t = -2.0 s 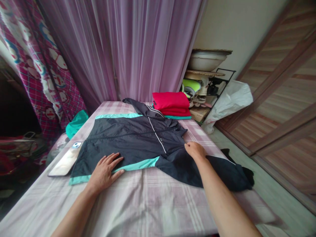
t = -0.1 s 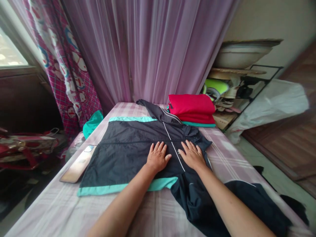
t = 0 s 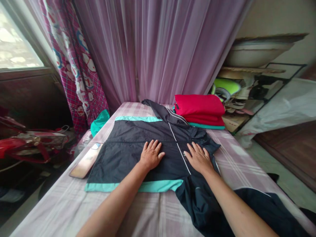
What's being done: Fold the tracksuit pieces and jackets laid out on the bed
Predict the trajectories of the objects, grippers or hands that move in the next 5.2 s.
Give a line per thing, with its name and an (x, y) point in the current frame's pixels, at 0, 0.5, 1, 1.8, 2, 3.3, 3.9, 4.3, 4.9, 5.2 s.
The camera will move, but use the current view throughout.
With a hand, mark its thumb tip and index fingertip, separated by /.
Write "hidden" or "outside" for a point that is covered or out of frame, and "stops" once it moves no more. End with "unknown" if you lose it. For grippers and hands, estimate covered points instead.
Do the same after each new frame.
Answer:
left hand: (163, 153)/(161, 143) (127, 148)/(123, 140) (125, 148)/(122, 140) (130, 142)/(126, 141) (140, 134)/(138, 128) (140, 130)/(137, 125) (140, 130)/(136, 124) (140, 129)/(136, 124) (155, 146)/(154, 139) (135, 158)/(134, 148)
right hand: (186, 152)/(187, 145) (191, 147)/(191, 142) (197, 134)/(200, 135) (183, 136)/(183, 130) (177, 140)/(177, 134) (162, 116)/(164, 118) (173, 134)/(172, 130) (178, 140)/(177, 134) (189, 147)/(189, 140) (190, 147)/(189, 140)

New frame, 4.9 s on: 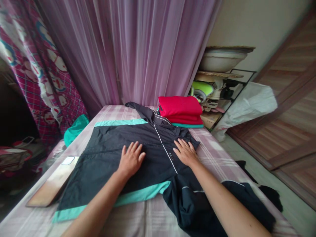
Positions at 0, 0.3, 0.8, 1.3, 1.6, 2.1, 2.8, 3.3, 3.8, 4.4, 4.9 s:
dark jacket with teal side panels: (143, 155) (140, 155) (140, 152) (154, 156) (152, 159) (156, 158) (155, 158) (159, 158) (157, 157) (161, 158) (156, 158)
left hand: (141, 152)/(140, 144) (119, 168)/(118, 157) (107, 170)/(105, 159) (116, 176)/(114, 162) (112, 174)/(110, 162) (101, 169)/(98, 160) (103, 170)/(106, 162) (97, 167)/(95, 159) (96, 156)/(95, 157) (99, 160)/(100, 161) (93, 157)/(92, 162)
right hand: (175, 149)/(175, 141) (176, 149)/(175, 142) (192, 145)/(197, 143) (205, 155)/(205, 155) (202, 151)/(206, 149) (196, 146)/(201, 146) (194, 146)/(197, 147) (201, 147)/(203, 145) (202, 148)/(203, 146) (204, 148)/(204, 146) (201, 148)/(202, 147)

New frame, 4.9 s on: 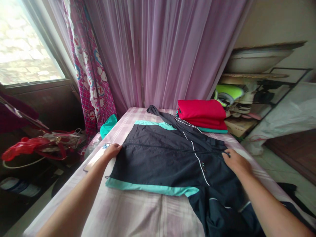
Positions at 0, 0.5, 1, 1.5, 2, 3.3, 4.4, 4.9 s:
dark jacket with teal side panels: (173, 156) (170, 157) (168, 160) (163, 160) (168, 159) stops
left hand: (122, 146)/(120, 150) (119, 151)/(119, 145) (139, 150)/(137, 143) (139, 151)/(137, 144) (140, 150)/(137, 143) (139, 160)/(137, 150) stops
right hand: (223, 153)/(225, 152) (221, 155)/(222, 157) (178, 137)/(175, 134) (172, 133)/(172, 129) (181, 156)/(181, 148) (218, 163)/(216, 156) (218, 171)/(218, 159) (231, 177)/(226, 170)

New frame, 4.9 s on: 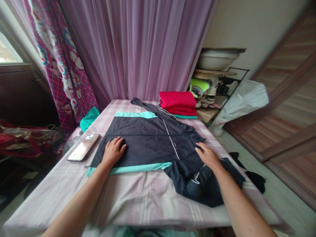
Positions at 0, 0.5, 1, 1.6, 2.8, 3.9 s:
left hand: (125, 145)/(124, 139) (138, 159)/(139, 152) (102, 145)/(98, 141) (95, 145)/(86, 145) unknown
right hand: (196, 148)/(194, 144) (174, 161)/(173, 161) (174, 171)/(170, 173) (172, 171)/(170, 173) (172, 171)/(170, 173) (212, 162)/(205, 159)

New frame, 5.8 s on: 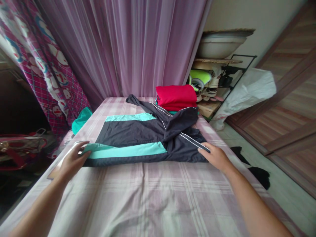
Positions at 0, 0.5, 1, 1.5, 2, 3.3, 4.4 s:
right hand: (198, 149)/(196, 148) (195, 129)/(195, 133) (204, 110)/(206, 108) (171, 123)/(170, 123) (197, 153)/(197, 153) (169, 158)/(167, 149) (169, 157)/(167, 148)

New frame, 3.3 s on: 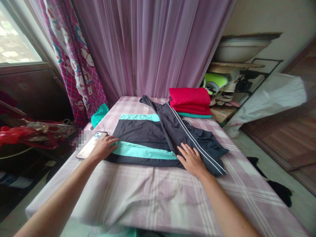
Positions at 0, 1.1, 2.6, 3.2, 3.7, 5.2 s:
dark jacket with teal side panels: (163, 138) (161, 141) (170, 142) (166, 140) (161, 142) (157, 141)
left hand: (118, 146)/(119, 141) (135, 155)/(137, 146) (164, 116)/(163, 119) (126, 132)/(128, 133) (115, 156)/(124, 153) (137, 150)/(135, 140)
right hand: (179, 156)/(176, 148) (178, 155)/(177, 147) (189, 152)/(184, 148) (198, 153)/(192, 149) (203, 158)/(195, 156) (190, 155)/(189, 147)

